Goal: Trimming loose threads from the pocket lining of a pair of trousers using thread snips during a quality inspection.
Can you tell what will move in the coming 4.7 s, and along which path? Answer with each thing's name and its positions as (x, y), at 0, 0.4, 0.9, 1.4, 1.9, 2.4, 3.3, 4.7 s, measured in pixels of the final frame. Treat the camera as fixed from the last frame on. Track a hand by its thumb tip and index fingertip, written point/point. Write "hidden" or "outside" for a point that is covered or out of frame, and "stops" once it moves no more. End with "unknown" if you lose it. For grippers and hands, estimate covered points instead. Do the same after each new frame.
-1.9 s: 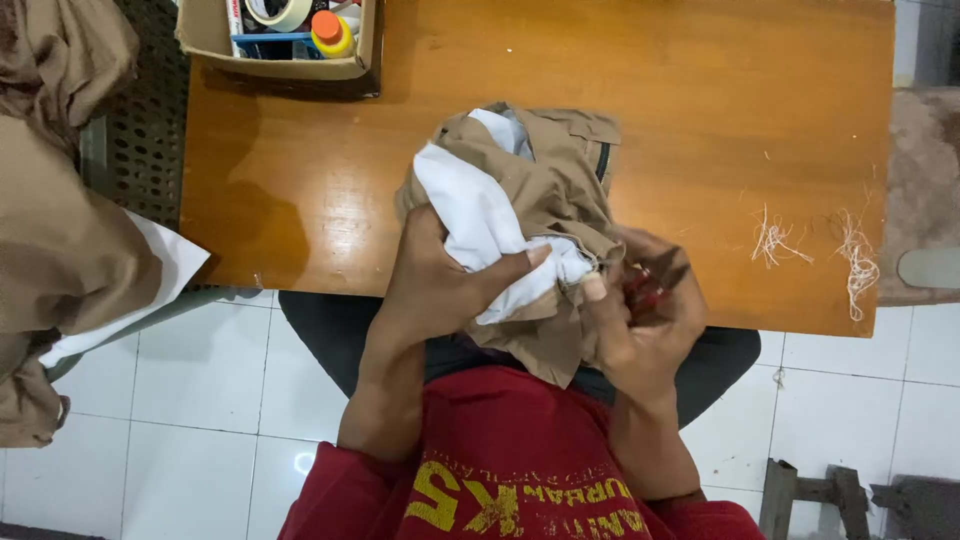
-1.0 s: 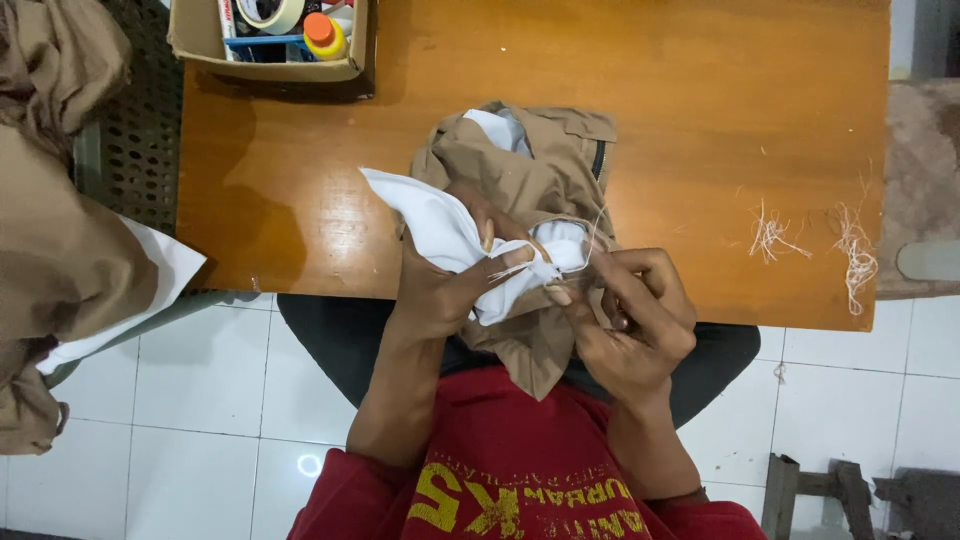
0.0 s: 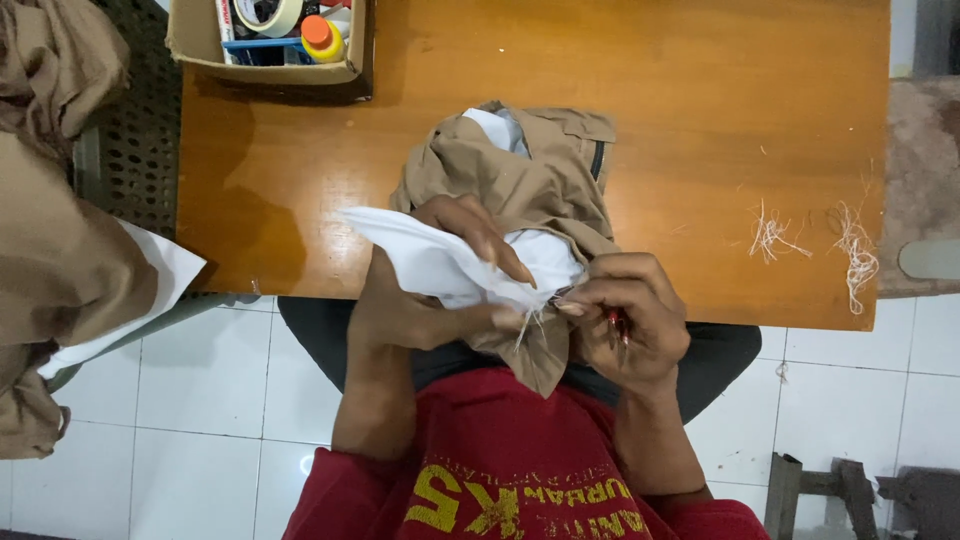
red thread snips: (618, 326) (613, 311) (632, 321) (627, 330) (623, 338) (626, 335) (625, 329) (646, 309)
left hand: (527, 323)/(490, 267) (517, 319)/(516, 285) (498, 273)/(502, 258) (536, 261)/(523, 239) (534, 284)/(534, 257) (539, 289)/(542, 256) (541, 291)/(543, 261) (530, 263)/(523, 242)
right hand: (563, 286)/(568, 291) (574, 267)/(574, 275) (608, 270)/(603, 278) (584, 331)/(589, 300) (600, 304)/(605, 289) (601, 309)/(607, 299) (598, 302)/(608, 297) (606, 271)/(607, 276)

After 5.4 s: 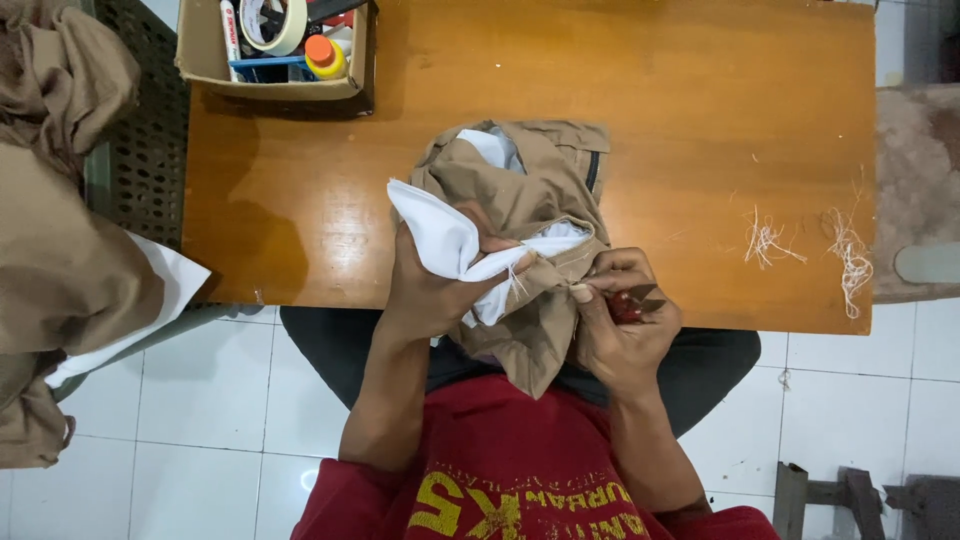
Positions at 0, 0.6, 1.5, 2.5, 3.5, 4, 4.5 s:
red thread snips: (631, 305) (782, 247) (667, 281) (647, 275) (627, 320) (635, 295) (640, 289)
left hand: (526, 269)/(510, 250) (525, 251)/(501, 241) (524, 250)/(514, 228) (518, 263)/(496, 293) (519, 284)/(510, 284) (540, 292)/(530, 276) (529, 285)/(522, 273)
right hand: (578, 275)/(587, 281) (754, 214)/(748, 230) (605, 262)/(614, 261) (572, 250)/(574, 252) (547, 287)/(554, 267) (564, 269)/(564, 272) (640, 316)/(622, 238)

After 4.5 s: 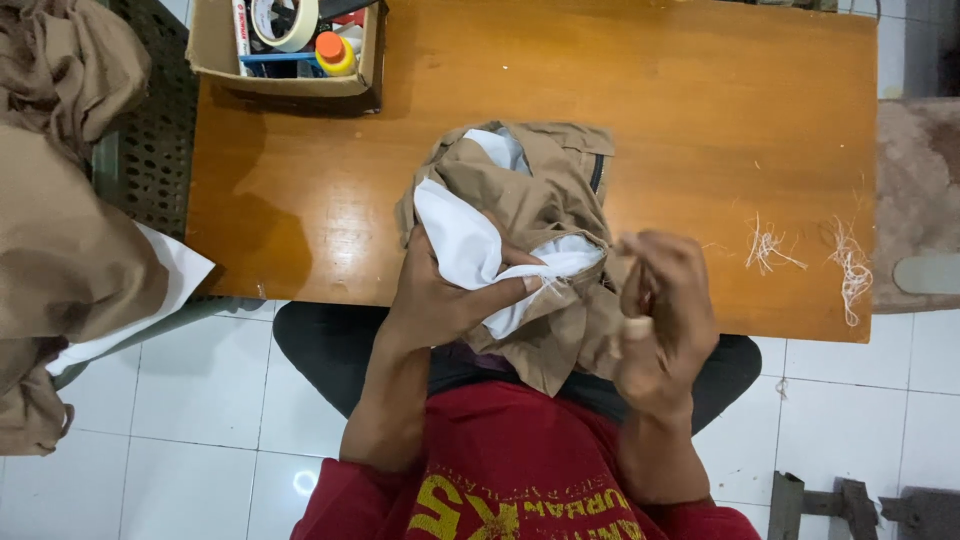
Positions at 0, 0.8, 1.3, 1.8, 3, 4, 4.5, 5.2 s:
red thread snips: (645, 288) (594, 305) (593, 314) (594, 313) hidden (619, 308) (611, 301) (606, 299)
left hand: (534, 283)/(528, 270) (536, 303)/(537, 280) (542, 322)/(549, 302) (539, 317)/(548, 299) (530, 304)/(533, 278) (553, 262)/(538, 255) (541, 263)/(534, 261) (540, 264)/(529, 257)
right hand: (646, 314)/(628, 238) (601, 314)/(600, 290) (600, 317)/(596, 294) (597, 316)/(592, 298) (637, 269)/(642, 269) (603, 284)/(604, 266) (594, 284)/(605, 274) (591, 282)/(601, 272)

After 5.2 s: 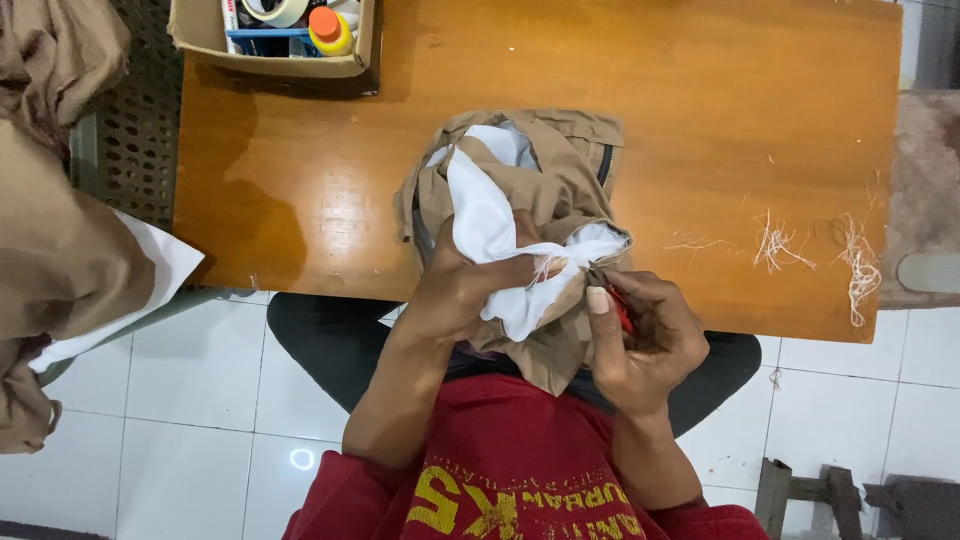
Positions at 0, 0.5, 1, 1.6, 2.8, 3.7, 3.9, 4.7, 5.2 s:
red thread snips: (617, 305) (618, 304) (621, 306) (618, 305) (626, 306) (618, 303) (618, 303) (629, 306) (644, 276)
left hand: (549, 269)/(537, 261) (558, 269)/(549, 264) (551, 268)/(545, 260) (557, 275)/(555, 264) (559, 276)/(538, 265) (536, 265)/(515, 261) (533, 267)/(517, 264) (526, 265)/(522, 270) (556, 272)/(543, 261)
right hand: (602, 287)/(612, 276) (606, 285)/(615, 279) (609, 286)/(616, 280) (605, 290)/(615, 281) (602, 288)/(616, 276) (582, 285)/(602, 273) (582, 284)/(600, 272) (577, 283)/(577, 283) (586, 270)/(592, 280)

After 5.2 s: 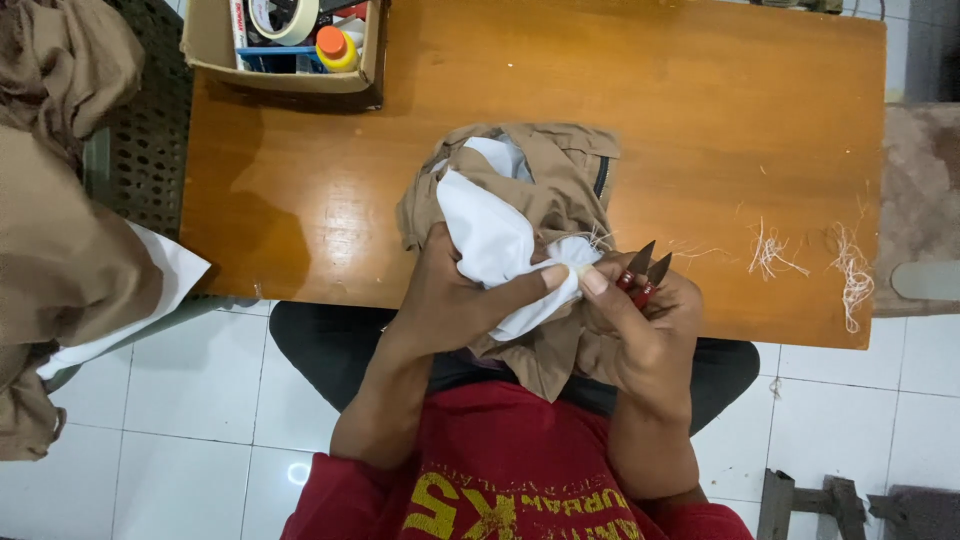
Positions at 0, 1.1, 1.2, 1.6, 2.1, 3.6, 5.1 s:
red thread snips: (639, 280) (656, 281) (660, 280) (672, 278) (676, 280) (612, 298) hidden
small tuft of white thread: (597, 240) (611, 243) (614, 242) (625, 240) (631, 240) (606, 249) (601, 255)
left hand: (553, 276)/(541, 266) (547, 270)/(531, 268) (537, 268)/(522, 270) (520, 263)/(518, 274) (527, 249)/(526, 263) (573, 288)/(564, 279) (562, 307)/(565, 296)
right hand: (583, 275)/(589, 285) (600, 256)/(604, 266) (603, 253)/(604, 266) (606, 255)/(609, 267) (611, 253)/(611, 266) (613, 314)/(606, 279) (652, 303)/(627, 291)

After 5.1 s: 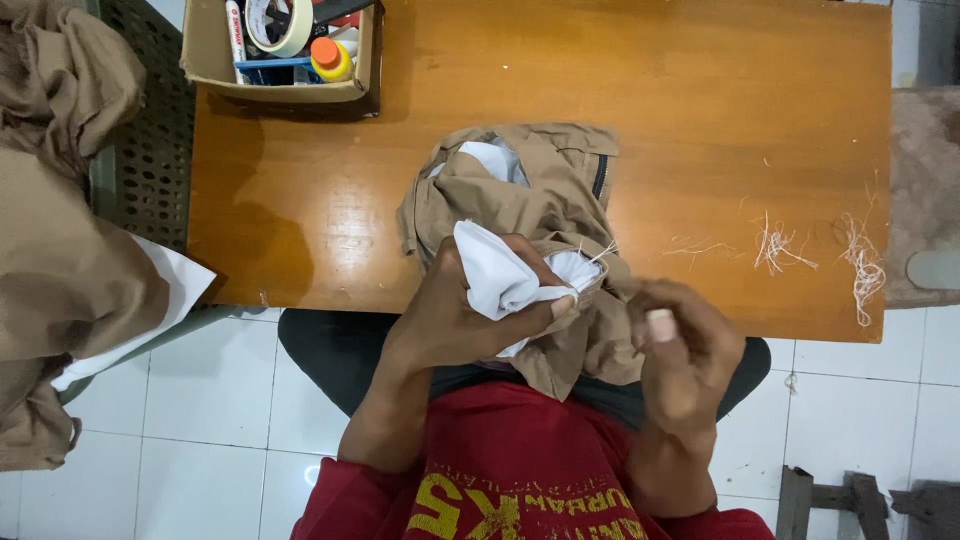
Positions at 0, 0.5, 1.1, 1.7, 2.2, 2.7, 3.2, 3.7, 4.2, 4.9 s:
red thread snips: hidden (628, 282) (814, 253) (637, 293) (628, 304) (648, 308) (748, 265) (629, 318) (630, 324) (601, 330)
small tuft of white thread: (597, 255) (641, 242) (697, 226) stops
left hand: (556, 310)/(558, 298) (559, 332)/(561, 311) (539, 292)/(523, 277) (546, 325)/(551, 300) (546, 364)/(561, 344) (554, 362)/(556, 359) (557, 368)/(559, 358) (503, 497)/(585, 366) (555, 307)/(556, 269) (539, 276)/(506, 303)
right hand: (648, 303)/(624, 291) (569, 271)/(580, 273) (773, 223)/(817, 217) (574, 278)/(577, 290) (596, 285)/(591, 281) (600, 285)/(593, 284) (710, 240)/(732, 229) (595, 295)/(592, 313) (594, 289)/(583, 290) (552, 314)/(572, 284)

